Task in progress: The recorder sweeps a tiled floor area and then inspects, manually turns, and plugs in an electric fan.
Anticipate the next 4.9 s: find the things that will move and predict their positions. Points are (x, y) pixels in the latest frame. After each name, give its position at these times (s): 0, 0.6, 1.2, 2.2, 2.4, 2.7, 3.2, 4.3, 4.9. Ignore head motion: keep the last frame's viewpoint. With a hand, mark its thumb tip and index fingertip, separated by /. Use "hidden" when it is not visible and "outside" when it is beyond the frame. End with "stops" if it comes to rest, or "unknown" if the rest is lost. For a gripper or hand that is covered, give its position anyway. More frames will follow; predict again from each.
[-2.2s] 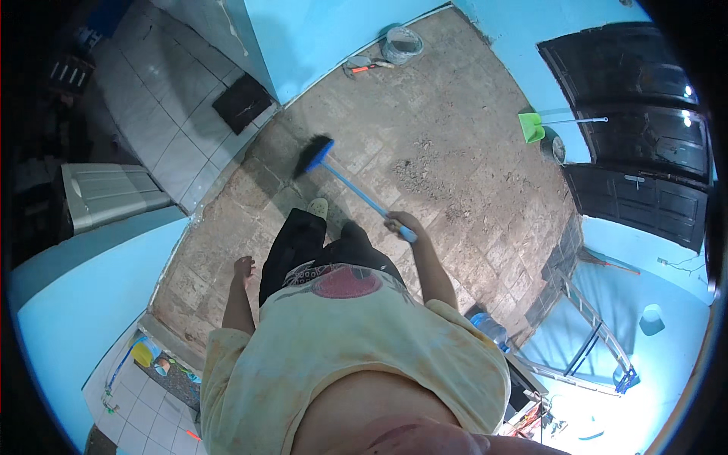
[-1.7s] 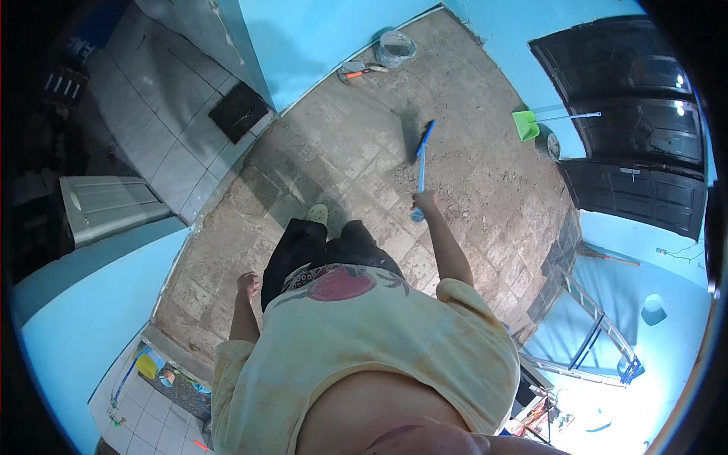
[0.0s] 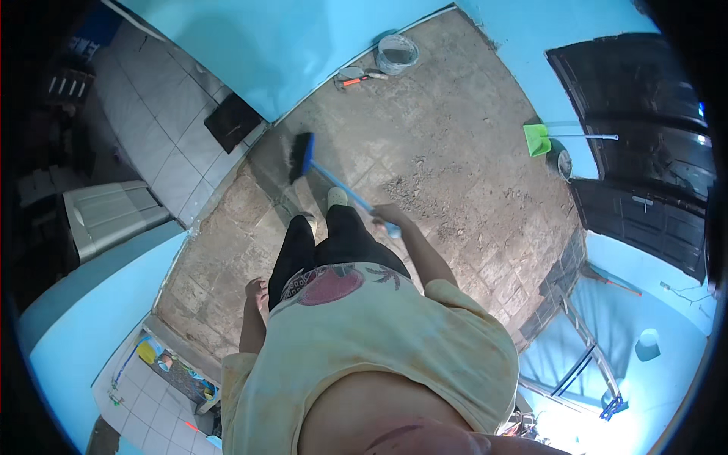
blue broom with black bristles: (336, 183) (424, 164) (388, 188) (298, 225) (356, 216) (365, 206) (321, 235) (305, 195) (288, 196)
left hand: (265, 280)/(267, 275) (263, 268)/(265, 264) (257, 274)/(258, 269) (210, 275)/(213, 272) (215, 284)/(219, 283) (214, 280)/(217, 278) (214, 274)/(216, 271) (206, 276)/(209, 273) (207, 273)/(210, 271)
right hand: (377, 214)/(375, 213) (420, 208)/(421, 210) (413, 227)/(415, 228) (335, 262)/(337, 261) (370, 249)/(372, 254) (353, 244)/(356, 246) (352, 275)/(354, 279) (317, 224)/(318, 226) (312, 225)/(312, 230)

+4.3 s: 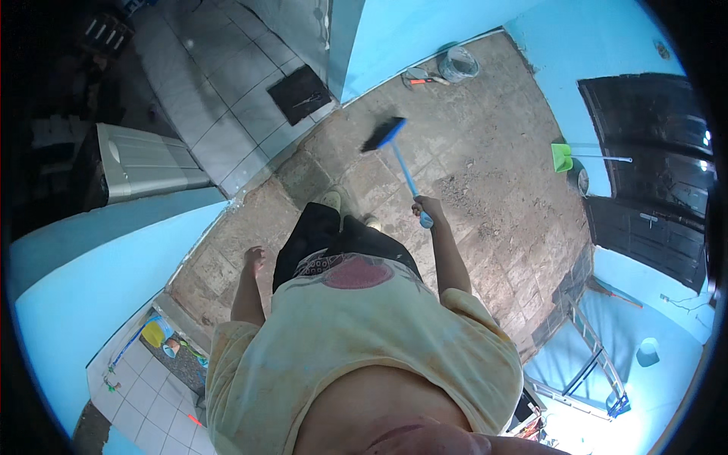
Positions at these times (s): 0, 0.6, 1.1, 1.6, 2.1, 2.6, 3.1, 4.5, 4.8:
blue broom with black bristles: (404, 168) (384, 168) (438, 176) (407, 206) (413, 199) (434, 217) (433, 202) (473, 218) (469, 260)
left hand: (260, 248)/(263, 245) (264, 244)/(266, 243) (265, 250)/(267, 249) (259, 241)/(260, 239) (261, 236)/(262, 236) (252, 237)/(252, 236) (251, 231)/(251, 229) (296, 166)/(297, 164) (308, 164)/(309, 165)
right hand: (414, 197)/(412, 199) (407, 198)/(405, 203) (430, 217)/(432, 219) (430, 252)/(428, 248) (417, 238)/(416, 240) (430, 251)/(431, 253) (424, 259)/(428, 254) (441, 264)/(445, 261) (433, 300)/(436, 298)

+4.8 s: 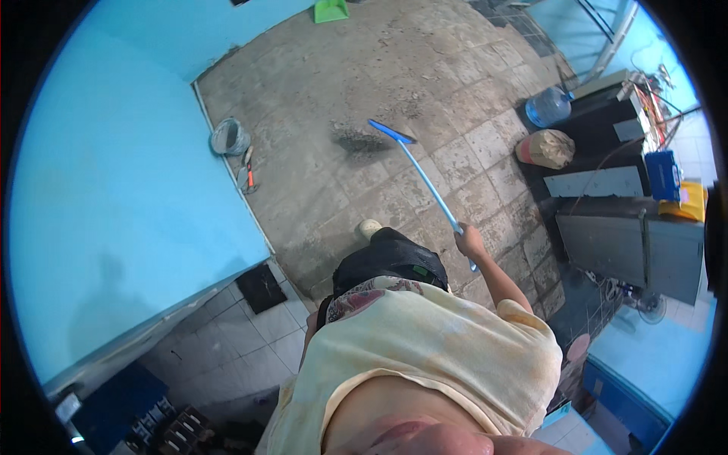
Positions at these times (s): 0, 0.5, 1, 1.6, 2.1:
blue broom with black bristles: (424, 179) (493, 217) (509, 232) (440, 96) (525, 128)
left hand: (315, 308)/(317, 304) (316, 244)/(320, 244) (319, 207)/(321, 205) (344, 151)/(345, 152) (367, 143)/(366, 144)
right hand: (458, 234)/(458, 226) (491, 259)/(490, 259) (490, 244)/(490, 249) (441, 123)/(439, 127) (517, 157)/(516, 159)

